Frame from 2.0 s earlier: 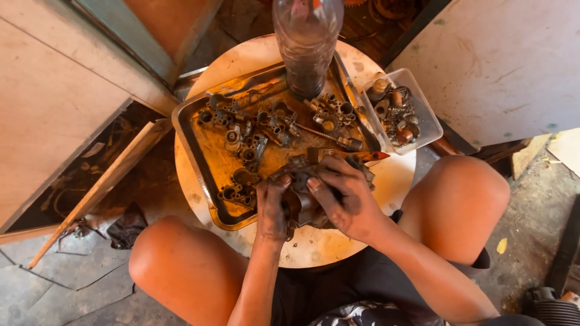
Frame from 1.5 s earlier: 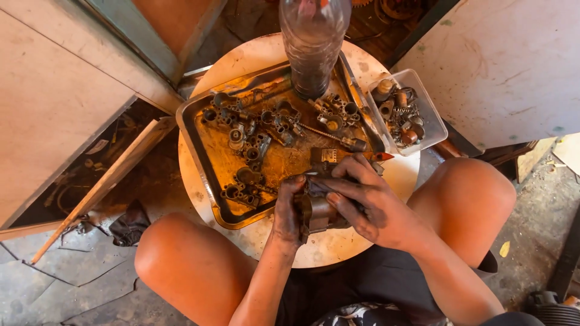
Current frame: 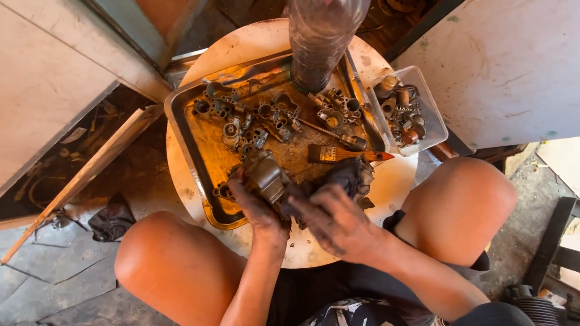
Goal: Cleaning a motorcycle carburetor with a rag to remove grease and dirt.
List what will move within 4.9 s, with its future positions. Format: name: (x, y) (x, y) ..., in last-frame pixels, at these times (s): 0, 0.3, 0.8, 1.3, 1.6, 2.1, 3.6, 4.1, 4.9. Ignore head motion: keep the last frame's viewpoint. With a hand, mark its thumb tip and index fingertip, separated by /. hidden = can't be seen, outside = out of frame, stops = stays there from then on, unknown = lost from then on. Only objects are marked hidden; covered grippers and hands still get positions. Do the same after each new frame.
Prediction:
gray metal carburetor body: (267, 179) (271, 181) (266, 191) (276, 191) (292, 208) (303, 195) (294, 182) (299, 178) (279, 179)
dark greasy rag: (340, 181) (334, 194) (341, 185) (345, 184) (344, 185) (360, 177) (335, 173) (338, 184) (344, 174)
left hand: (237, 165)/(266, 159) (241, 192)/(248, 185) (247, 169)/(297, 157) (250, 170)/(281, 161) (274, 197)/(296, 190) (289, 176)/(309, 166) (287, 161)/(287, 146) (291, 164)/(284, 149) (264, 162)/(266, 158)
right hand: (307, 222)/(296, 200) (292, 245)/(277, 222) (315, 232)/(305, 213) (306, 229)/(293, 209) (323, 198)/(316, 182) (330, 216)/(321, 209) (326, 189)/(315, 171) (349, 182)/(334, 163) (304, 206)/(293, 186)

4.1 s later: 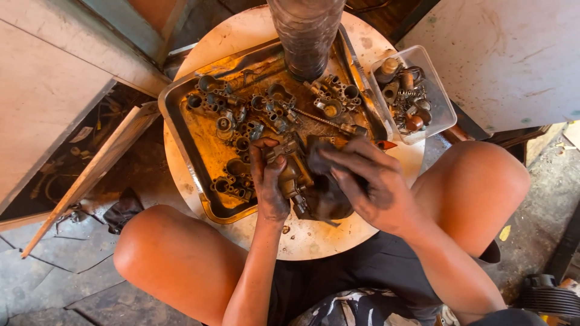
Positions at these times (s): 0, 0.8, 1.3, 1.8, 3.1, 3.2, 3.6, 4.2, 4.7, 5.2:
gray metal carburetor body: (292, 170) (274, 172) (266, 169) (269, 171) (276, 166) (277, 170) (274, 168) (271, 168) (264, 169) (277, 167)
dark greasy rag: (328, 177) (338, 166) (330, 172) (330, 176) (329, 171) (319, 172) (330, 169) (325, 167) (316, 176) (331, 174)
left hand: (282, 157)/(276, 141) (257, 155)/(261, 151) (240, 158)/(263, 153) (246, 161)/(247, 155) (287, 172)/(270, 157) (271, 171)/(273, 156) (265, 178)/(264, 163) (250, 168)/(257, 152) (245, 159)/(256, 153) (264, 159)/(258, 140)
right hand: (340, 175)/(324, 155) (296, 199)/(285, 179) (306, 216)/(287, 195) (295, 222)/(281, 204) (301, 220)/(285, 199) (309, 207)/(293, 179) (313, 212)/(288, 195) (326, 235)/(292, 186) (285, 234)/(267, 219) (312, 186)/(299, 149)

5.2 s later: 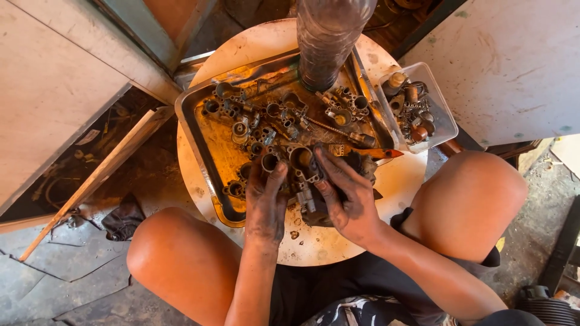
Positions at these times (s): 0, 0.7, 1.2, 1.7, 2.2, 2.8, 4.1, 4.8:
gray metal carburetor body: (294, 170) (301, 175) (321, 184) (325, 179) (295, 173) (317, 184) (333, 186) (293, 177)
dark greasy rag: (349, 177) (344, 187) (364, 164) (356, 166) (339, 187) (358, 171) (372, 192) (359, 180)
left hand: (284, 162)/(273, 145) (323, 179)/(284, 154) (344, 193)/(299, 165) (341, 191)/(312, 151) (317, 165)/(283, 151) (343, 187)/(303, 164) (328, 191)/(318, 149) (286, 185)/(276, 147)
right hand: (331, 188)/(317, 153) (335, 182)/(336, 162) (328, 182)/(331, 178) (341, 185)/(334, 164) (321, 200)/(328, 173) (334, 199)/(341, 199) (363, 186)/(370, 199) (324, 218)/(311, 184)

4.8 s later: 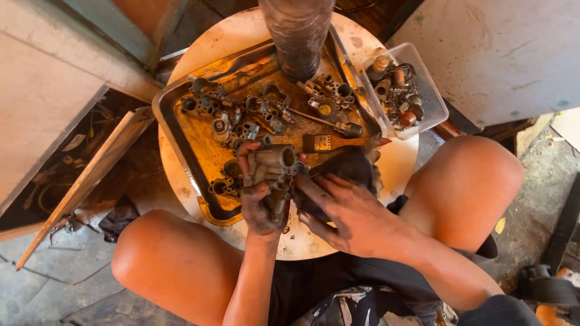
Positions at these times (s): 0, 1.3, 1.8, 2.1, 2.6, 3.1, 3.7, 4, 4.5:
gray metal carburetor body: (274, 174) (287, 178) (290, 180) (243, 173) (286, 183) (281, 187) (278, 195) (276, 194) (278, 200)
dark greasy rag: (343, 174) (334, 190) (336, 194) (335, 208) (331, 185) (344, 185) (313, 217) (308, 220) (332, 239)
left hand: (266, 183)/(256, 144) (277, 173)/(274, 148) (278, 179)/(279, 151) (219, 171)/(223, 129) (264, 174)/(293, 151) (279, 194)/(275, 140) (279, 213)/(273, 146) (275, 203)/(275, 157) (279, 216)/(275, 147)
right hand: (308, 214)/(295, 180) (306, 218)/(290, 212) (323, 225)/(313, 205) (367, 208)/(344, 183) (347, 202)/(336, 178) (320, 214)/(298, 177) (325, 217)/(304, 197) (326, 213)/(310, 195) (340, 242)/(312, 210)

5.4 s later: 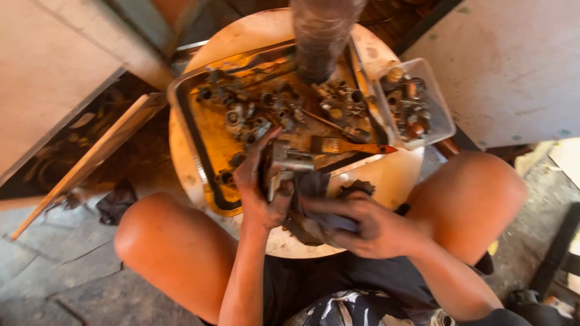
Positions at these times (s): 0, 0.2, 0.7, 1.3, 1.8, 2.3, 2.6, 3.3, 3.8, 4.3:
gray metal carburetor body: (285, 170) (287, 171) (297, 173) (284, 174) (299, 187) (309, 179) (290, 165) (295, 166) (289, 170) (305, 175)
dark greasy rag: (326, 208) (322, 204) (334, 170) (326, 176) (322, 175) (330, 180) (329, 181) (337, 189) (326, 183) (349, 188)
left hand: (287, 178)/(277, 126) (290, 187)/(282, 126) (303, 179)/(295, 128) (295, 182)/(281, 132) (310, 187)/(308, 140) (313, 181)/(310, 138) (270, 160)/(277, 128) (280, 167)/(274, 125) (271, 175)/(262, 134) (296, 194)/(299, 142)
right hand: (331, 229)/(300, 204) (332, 222)/(307, 184) (340, 183)/(348, 144) (310, 208)/(297, 177) (322, 191)/(304, 150) (331, 175)/(317, 136) (329, 208)/(305, 189) (346, 201)/(323, 183) (310, 203)/(299, 175) (330, 226)/(320, 206)

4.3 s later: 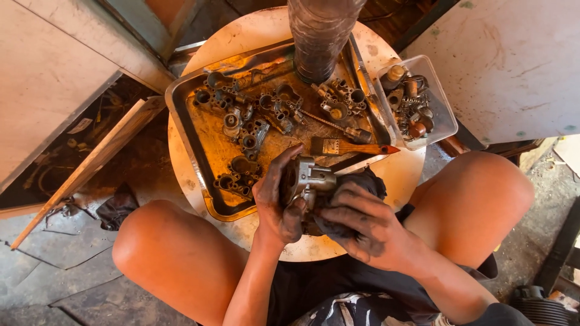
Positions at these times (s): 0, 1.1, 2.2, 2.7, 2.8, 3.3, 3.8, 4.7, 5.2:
gray metal carburetor body: (306, 183) (303, 180) (302, 174) (304, 177) (313, 185) (293, 183) (299, 183) (292, 173) (304, 176)
dark greasy rag: (352, 195) (343, 195) (346, 191) (349, 185) (346, 193) (343, 193) (343, 191) (347, 189) (347, 184)
left hand: (297, 203)/(299, 148) (287, 194)/(291, 138) (288, 171)/(291, 132) (289, 184)/(301, 132) (300, 182)/(306, 142) (261, 170)/(298, 148) (282, 168)/(313, 139) (267, 160)/(291, 144) (272, 159)/(306, 148)
right hand: (332, 233)/(321, 213) (351, 202)/(337, 183) (355, 194)/(345, 163) (358, 191)/(350, 169) (345, 212)/(329, 192) (337, 211)/(327, 208) (339, 211)/(332, 202) (327, 195)/(321, 176) (353, 206)/(333, 172)

